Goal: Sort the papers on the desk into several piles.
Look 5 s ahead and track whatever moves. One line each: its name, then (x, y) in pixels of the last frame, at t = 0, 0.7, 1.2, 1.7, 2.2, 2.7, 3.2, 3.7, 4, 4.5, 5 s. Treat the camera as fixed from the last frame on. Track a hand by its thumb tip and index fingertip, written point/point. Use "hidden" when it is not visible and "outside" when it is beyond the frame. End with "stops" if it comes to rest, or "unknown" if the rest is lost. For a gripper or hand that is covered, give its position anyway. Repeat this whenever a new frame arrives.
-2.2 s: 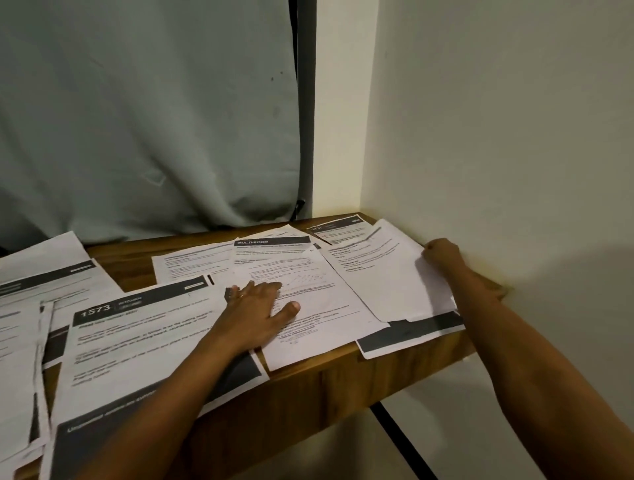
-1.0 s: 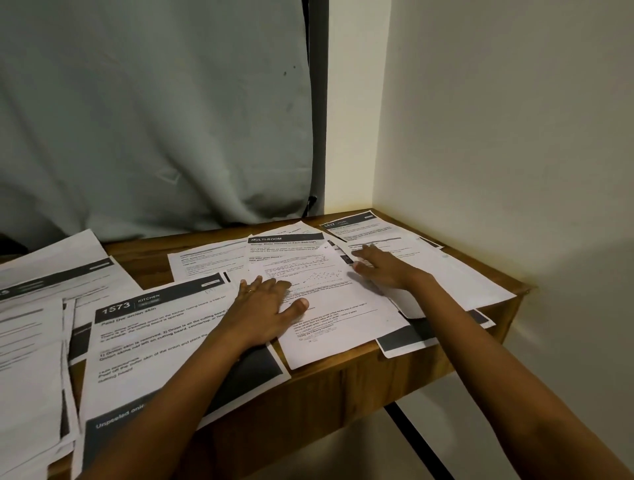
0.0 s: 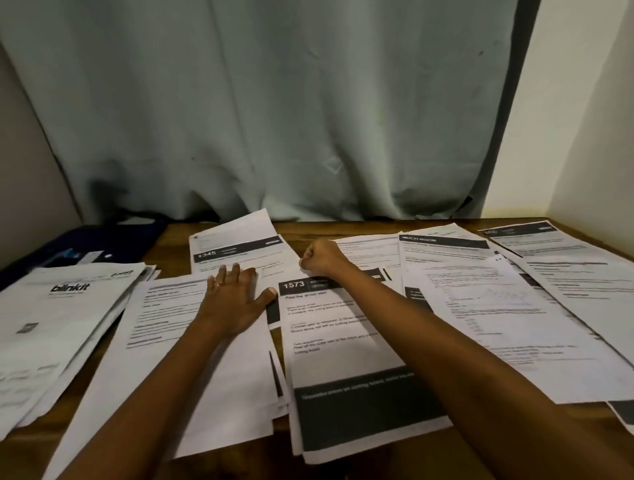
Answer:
dark-banded sheet headed 1345: (256, 267) (249, 249) (314, 167) (439, 223) (590, 282) (622, 315) (630, 311) stops
sheet with QR code and one photo: (233, 232) (233, 232) (233, 232) (233, 232) (233, 232) (233, 232) (233, 232) (233, 232) (233, 232) (237, 250) (258, 237)
left hand: (274, 286)/(253, 262) (265, 290)/(244, 269) (267, 287)/(246, 270) (407, 288)/(385, 264) (611, 359)/(562, 306) (631, 380)/(585, 331) (618, 357)/(580, 311) (354, 276)/(334, 257) (266, 291)/(249, 270) (258, 296)/(240, 278) (258, 296)/(240, 279)
right hand: (300, 264)/(304, 266) (296, 244)/(299, 245) (357, 175)/(359, 177) (520, 209)/(513, 211) outside (576, 312)/(565, 287) (548, 285)/(541, 260) (381, 245)/(378, 248) (302, 262)/(309, 268) (275, 271)/(290, 262) (299, 222)/(301, 217)

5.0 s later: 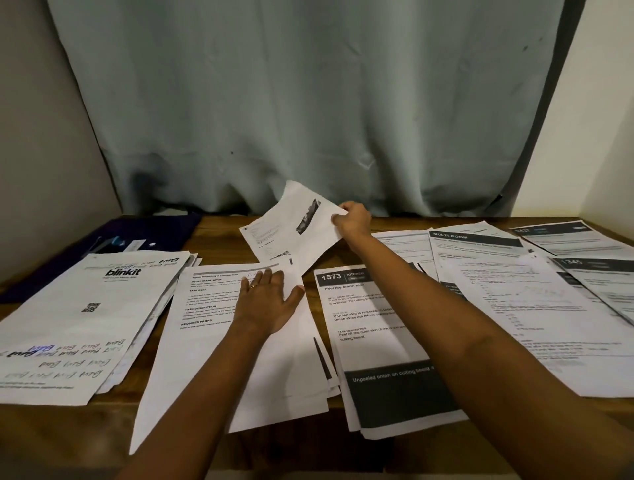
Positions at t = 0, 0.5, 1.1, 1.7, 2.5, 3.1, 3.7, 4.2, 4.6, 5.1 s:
sheet with QR code and one photo: (294, 230) (412, 195) outside outside outside outside stops
dark-banded sheet headed MULTI-ROOM: (475, 247) (475, 247) (475, 247) (475, 247) (475, 247) (475, 247) (476, 252) (474, 250) (495, 206) (558, 132)
left hand: (300, 285)/(280, 269) (402, 269)/(377, 247) (598, 331)/(554, 293) (581, 348)/(544, 308) (580, 349)/(544, 308) (577, 338)/(540, 297) (519, 323)/(492, 288) (516, 324)/(492, 287) (512, 324)/(491, 286) (506, 301)/(486, 273)
right hand: (336, 216)/(337, 211) (481, 216)/(480, 212) outside outside (625, 323)/(620, 298) (621, 318)/(612, 288) (511, 259)/(519, 255) (508, 251)/(522, 242) (540, 189)/(544, 185) outside

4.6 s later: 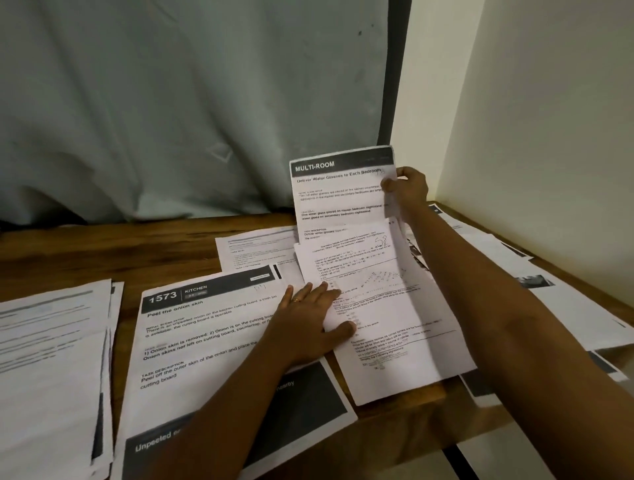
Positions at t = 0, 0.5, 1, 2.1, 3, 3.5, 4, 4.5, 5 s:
dark-banded sheet headed MULTI-ROOM: (345, 198) (374, 118) (340, 130) (230, 366) (221, 353) stops
text sheet with thin grey header stripe: (258, 249) (258, 249) (258, 249) (258, 249) (268, 246) (251, 175) (220, 179) (74, 337) (7, 290)
left hand: (353, 323)/(339, 284) (343, 301)/(330, 271) (124, 242)/(132, 239) (237, 307)/(231, 275) (242, 315)/(236, 285) (241, 315)/(234, 287) (140, 256)/(141, 255) outside outside
right hand: (383, 179)/(388, 174) (451, 100)/(456, 102) (406, 136)/(411, 135) (273, 259)/(291, 244) (299, 241)/(312, 234) (290, 146)/(295, 141) (266, 164)/(266, 155) (151, 264)/(160, 257) (84, 239)/(92, 232)

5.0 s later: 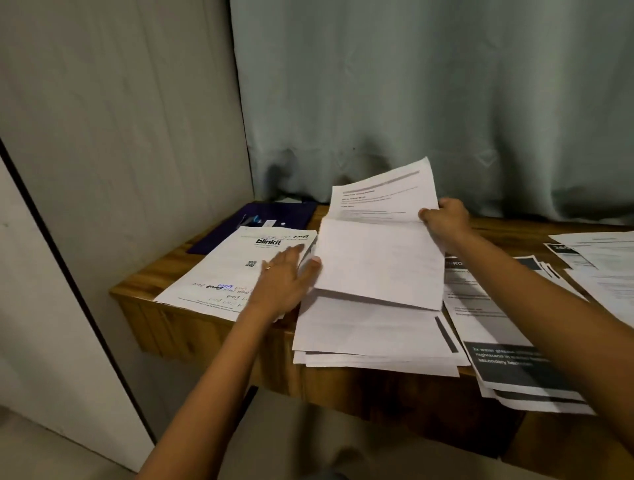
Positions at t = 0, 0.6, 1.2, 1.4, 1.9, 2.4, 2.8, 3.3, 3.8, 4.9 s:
text sheet with thin grey header stripe: (381, 236) (246, 272) (244, 269) (245, 268) (268, 270) hidden hidden hidden hidden hidden
left hand: (318, 255)/(304, 241) (265, 284)/(257, 258) (264, 290)/(255, 268) (278, 273)/(266, 251) (471, 262)/(445, 235) outside outside outside outside outside/(594, 231)
right hand: (420, 212)/(420, 209) (293, 257)/(304, 247) (281, 266)/(288, 248) (297, 255)/(303, 234) (458, 240)/(467, 228) outside outside outside outside outside

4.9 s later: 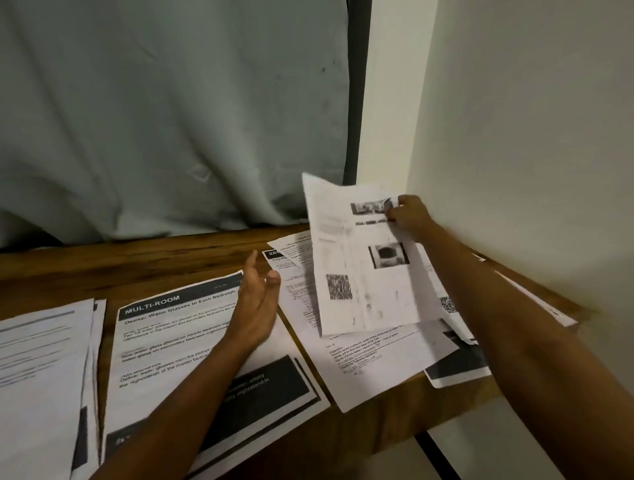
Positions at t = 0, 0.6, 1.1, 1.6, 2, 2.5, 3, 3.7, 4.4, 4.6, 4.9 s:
sheet with QR code and two photos: (369, 257) (344, 319) (349, 328) (349, 328) (349, 328) (349, 328) (349, 328) (349, 328) hidden hidden hidden
text sheet headed TASK ID: (292, 247) (292, 247) (292, 247) (312, 242) (316, 236) (355, 153) (346, 271) (349, 328) stops
dark-banded sheet headed 2692: (276, 259) (276, 259) (276, 259) (276, 259) (276, 259) (276, 259) (276, 259) (276, 259) (305, 251) (307, 234) (328, 200)
left hand: (279, 267)/(257, 244) (316, 307)/(307, 278) (312, 324)/(313, 293) (319, 322)/(314, 290) (323, 324)/(315, 290) (322, 317)/(307, 284) (288, 272)/(255, 248) (315, 320)/(310, 289) (316, 321)/(314, 293) stops
right hand: (388, 209)/(396, 215) (339, 273)/(352, 262) (349, 260)/(351, 252) (349, 250)/(363, 241) (356, 243)/(362, 235) (388, 177)/(388, 173) (383, 257)/(385, 252) (358, 257)/(369, 248) (346, 256)/(357, 251) (346, 238)/(351, 236) (367, 189)/(372, 188)

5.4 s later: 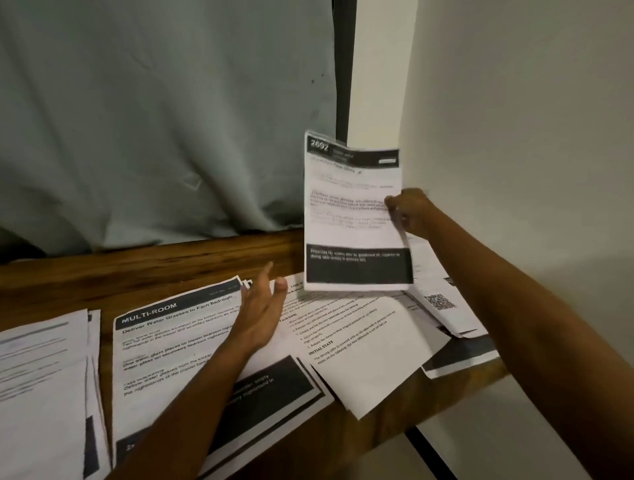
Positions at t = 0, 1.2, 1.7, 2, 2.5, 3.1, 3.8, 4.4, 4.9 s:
dark-banded sheet headed 1345: hidden hidden hidden hidden hidden hidden hidden (468, 268) (435, 267)
sheet with QR code and one photo: (441, 282) (441, 282) (441, 282) (441, 282) (441, 282) (441, 282) (484, 284) (477, 253) (479, 268)
dark-banded sheet headed 2692: (357, 216) (345, 329) (355, 324) (352, 314) (305, 261) (296, 268) stops
worksheet with pen scribbles: (421, 333) (421, 333) (331, 406) (335, 394) hidden hidden hidden hidden hidden
left hand: (283, 277)/(272, 260) (313, 312)/(301, 293) (315, 318)/(303, 295) (314, 306)/(295, 279) (312, 311)/(296, 282) (312, 313)/(299, 289) (364, 316)/(341, 283) (412, 343)/(401, 306) (414, 344)/(403, 306)
right hand: (386, 202)/(387, 204) (351, 299)/(363, 281) (360, 291)/(368, 281) (372, 283)/(371, 276) (328, 248)/(333, 243) (349, 247)/(353, 241) (415, 304)/(425, 292) (484, 257)/(478, 259) (453, 277)/(449, 263)

